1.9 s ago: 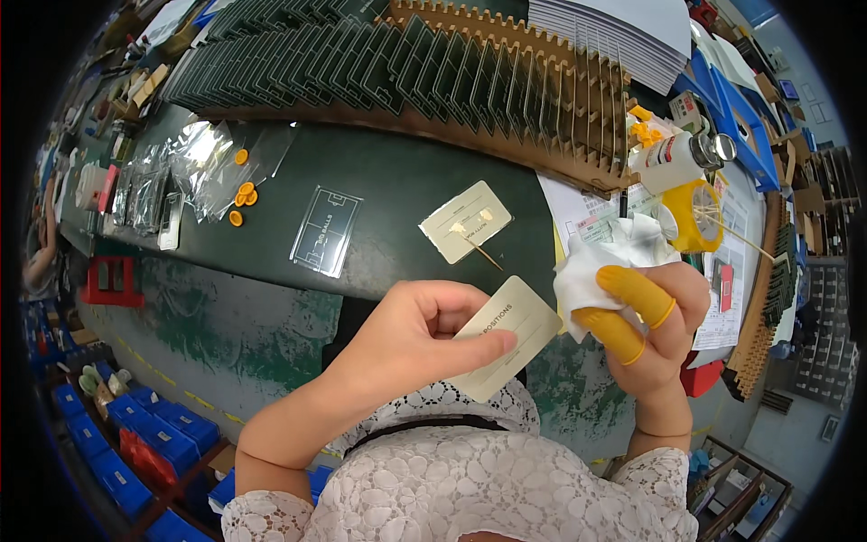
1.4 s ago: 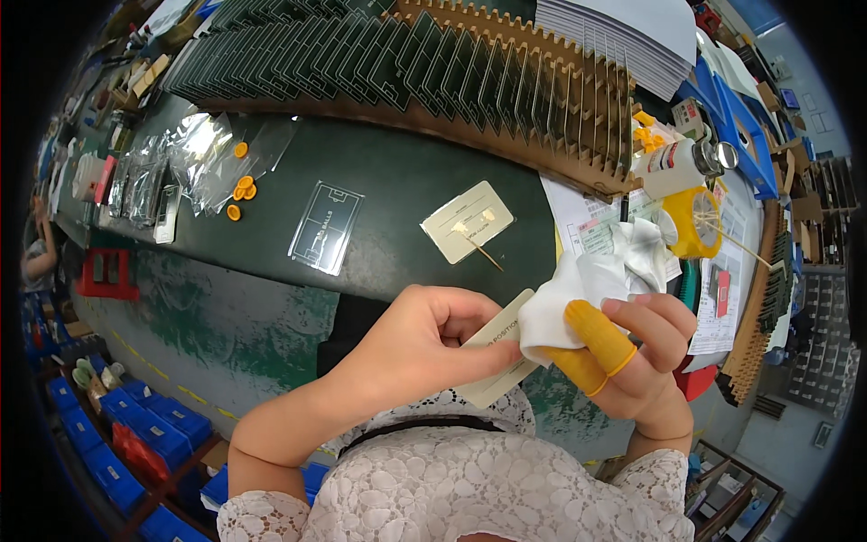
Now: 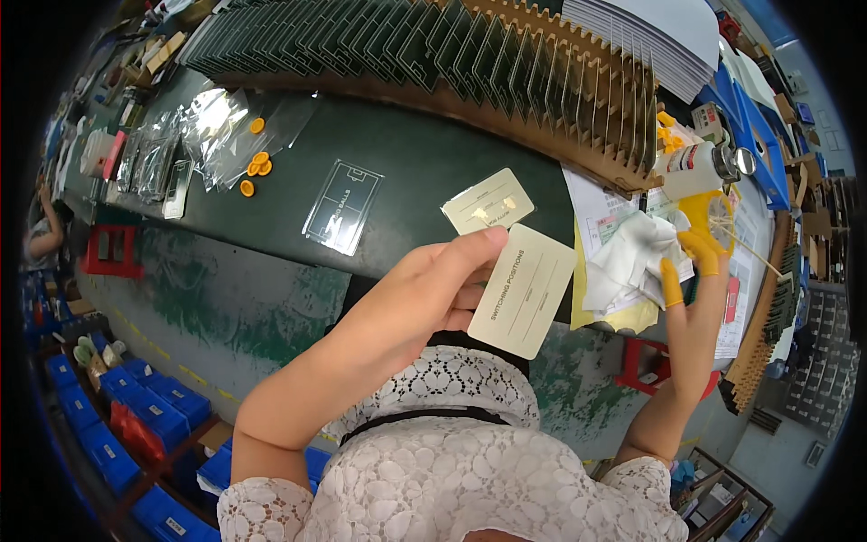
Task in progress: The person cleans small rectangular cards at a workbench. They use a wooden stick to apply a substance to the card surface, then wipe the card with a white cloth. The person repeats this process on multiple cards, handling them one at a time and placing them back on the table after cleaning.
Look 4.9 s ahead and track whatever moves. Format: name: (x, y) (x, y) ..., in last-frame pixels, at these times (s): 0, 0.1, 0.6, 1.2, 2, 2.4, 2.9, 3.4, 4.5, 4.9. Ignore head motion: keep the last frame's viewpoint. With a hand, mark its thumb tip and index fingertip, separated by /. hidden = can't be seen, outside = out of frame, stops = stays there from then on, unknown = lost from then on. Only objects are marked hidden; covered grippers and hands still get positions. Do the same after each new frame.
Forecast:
green and cream printed card: (522, 291) (524, 289) (450, 255) (401, 217) (524, 293) (512, 283) (518, 290) (542, 306) (466, 233) (402, 71)
left hand: (494, 231)/(529, 261) (493, 228)/(530, 254) (436, 272)/(476, 215) (368, 243)/(422, 178) (480, 294)/(526, 290) (475, 289)/(516, 281) (487, 289)/(526, 265) (461, 243)/(492, 215) (456, 219)/(449, 236) (387, 53)/(384, 66)
right hand: (670, 268)/(686, 237) (677, 268)/(697, 237) (623, 264)/(647, 216) (606, 272)/(627, 227) (614, 274)/(585, 210) (624, 273)/(611, 207) (545, 325)/(616, 238) (559, 341)/(613, 290) (619, 286)/(720, 257) (631, 259)/(680, 235)

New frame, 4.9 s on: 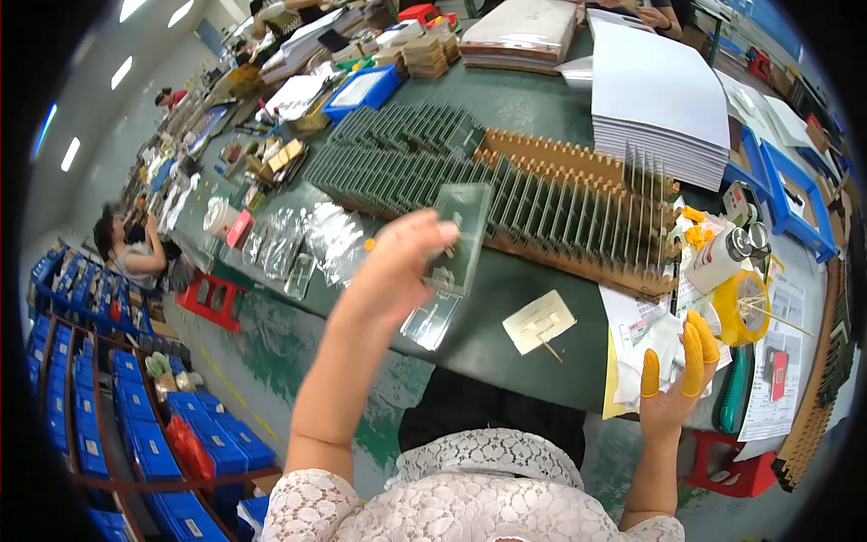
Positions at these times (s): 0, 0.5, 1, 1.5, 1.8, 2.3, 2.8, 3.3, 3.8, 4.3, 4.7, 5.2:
green and cream printed card: (457, 240) (471, 123) (474, 135) stops
green and cream printed card: (429, 317) (429, 317) (429, 317) (429, 317) (434, 313) (416, 312) (438, 360) (441, 338) (489, 347) (484, 358) (482, 358) (470, 370)
clear plastic sleeve: (429, 317) (429, 317) (429, 317) (429, 317) (434, 313) (416, 312) (438, 357) (412, 298) (385, 247) stops
left hand: (450, 223)/(450, 229) (470, 118)/(454, 112) (472, 134)/(457, 127) (429, 161)/(409, 162) (438, 341)/(410, 306) (410, 310)/(403, 307) (435, 352)/(438, 349) (387, 293)/(398, 299) (386, 278)/(389, 258) (455, 366)/(457, 357) (454, 368)/(454, 358) (468, 373)/(466, 363)
right hand: (649, 354)/(684, 327) (652, 349)/(675, 323) (654, 350)/(678, 323) (668, 342)/(692, 317) (665, 343)/(685, 316) (545, 356)/(553, 325) (445, 352)/(449, 301) (460, 359)/(478, 302) (508, 373)/(520, 323) (515, 368)/(521, 321) (518, 368)/(522, 334) (503, 381)/(503, 335)

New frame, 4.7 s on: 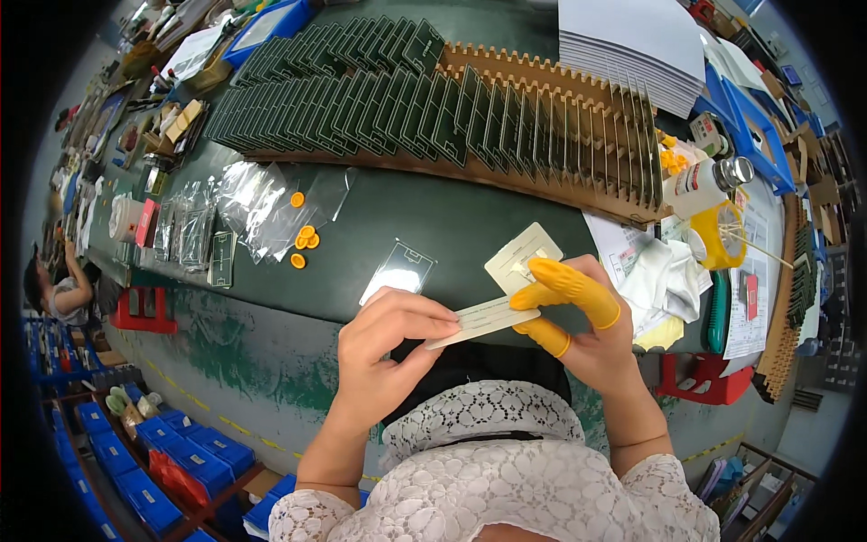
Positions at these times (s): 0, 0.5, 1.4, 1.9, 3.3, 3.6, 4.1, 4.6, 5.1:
green and cream printed card: (481, 321) (469, 339) (497, 332) (500, 328) (468, 317) (469, 318) (464, 326) (459, 329) (462, 334)
teal utility knife: (715, 310) (715, 310) (725, 304) (614, 341) (567, 345) (568, 337) (562, 343) (561, 344) (601, 311)
left hand: (444, 338)/(446, 329) (463, 340)/(463, 331) (491, 333)/(500, 324) (495, 336)/(502, 322) (462, 329)/(466, 319) (462, 330)/(464, 321) (463, 330)/(464, 318) (462, 328)/(461, 314) (465, 332)/(466, 319)
right hand: (523, 324)/(526, 284) (509, 342)/(504, 289) (724, 318)/(732, 310) (603, 376)/(616, 319) (563, 382)/(571, 323) (562, 377)/(573, 317) (558, 380)/(566, 319) (560, 382)/(566, 322) (569, 359)/(599, 289)

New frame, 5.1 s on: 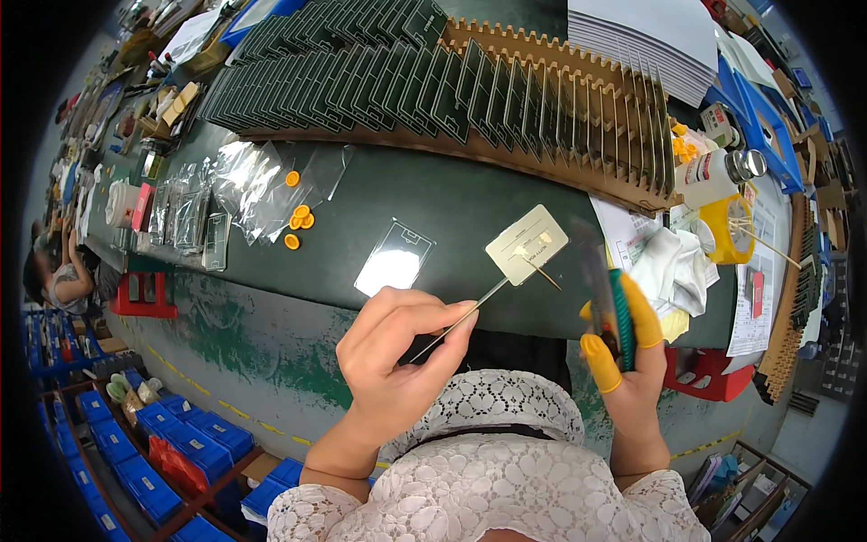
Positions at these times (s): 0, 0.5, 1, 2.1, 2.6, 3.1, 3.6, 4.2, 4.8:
green and cream printed card: (459, 320) (484, 329) (485, 332) (474, 288) (462, 271) (435, 250) (400, 248) (410, 256) (437, 258)
teal utility knife: (607, 298) (626, 247) (582, 320) (776, 306) (736, 283) (724, 299) stops
left hand: (463, 317)/(464, 303) (478, 341)/(463, 328) (469, 339)/(479, 328) (419, 278)/(423, 267) (425, 274)/(437, 264) (410, 280)/(414, 258) (389, 283)/(372, 274) (396, 297)/(379, 288) (412, 298)/(409, 282)
right hand: (572, 348)/(605, 275) (581, 292)/(626, 224) (539, 353)/(565, 286) (764, 297)/(782, 295) (729, 287)/(745, 282) (579, 301)/(593, 284) (570, 289)/(566, 285) (561, 283)/(567, 270) (557, 274)/(566, 264)

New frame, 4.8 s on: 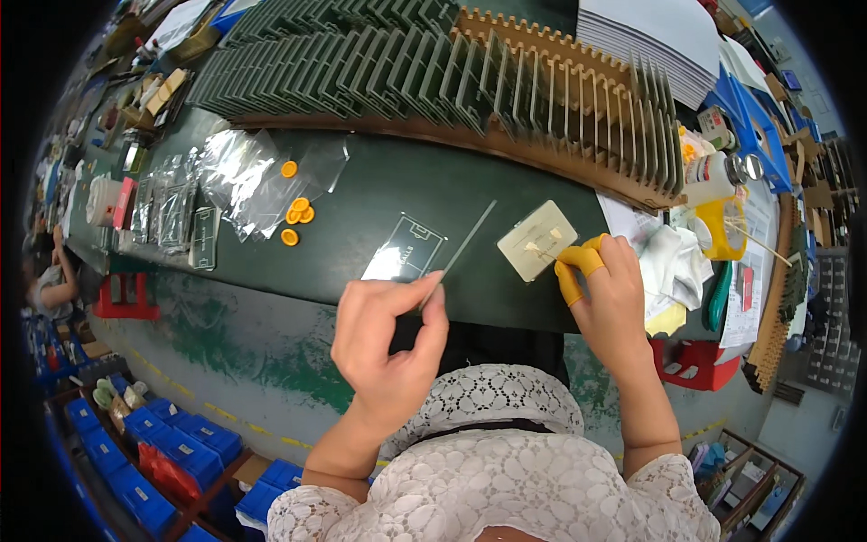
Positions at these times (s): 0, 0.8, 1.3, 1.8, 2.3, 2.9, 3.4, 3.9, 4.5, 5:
green and cream printed card: (458, 255) (505, 269) (506, 274) (503, 273) (496, 272) stops
small wooden stick: (555, 259) (561, 320) (556, 309) (550, 306) stops
left hand: (430, 297)/(431, 281) (475, 309)/(496, 278) (478, 311)/(503, 279) (476, 313)/(500, 279) stops
right hand: (567, 272)/(578, 262) (561, 335)/(581, 316) (558, 326)/(579, 306) (554, 324)/(574, 304) stops

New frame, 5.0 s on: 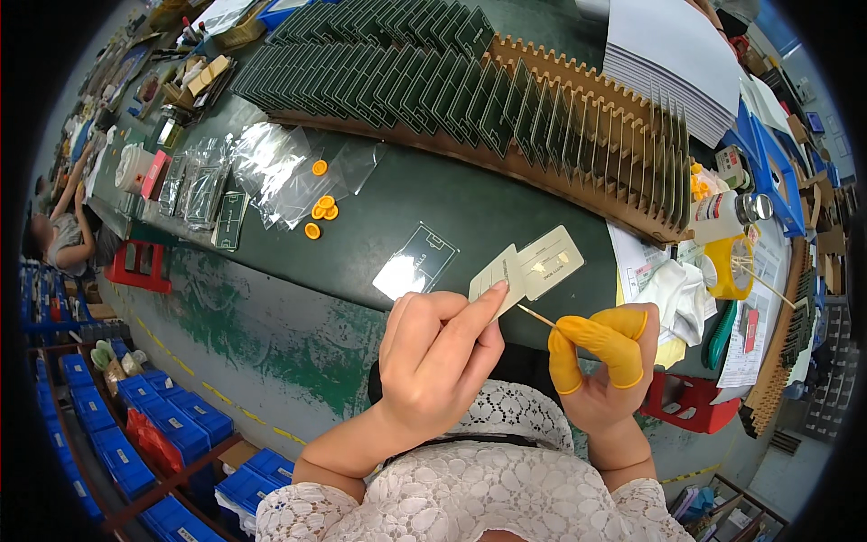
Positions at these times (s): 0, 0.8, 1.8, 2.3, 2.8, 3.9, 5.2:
green and cream printed card: (494, 287) (494, 299) (496, 297) hidden hidden (466, 268) (505, 274)
small wooden stick: (539, 317) (541, 313) (536, 310) (538, 306) (538, 306) (548, 277) (513, 337)
right hand: (548, 339)/(563, 322) (546, 333)/(568, 314) (545, 328)/(565, 311) (545, 327)/(566, 311) (548, 325)/(566, 310) (567, 295)/(577, 284) (521, 358)/(539, 336)

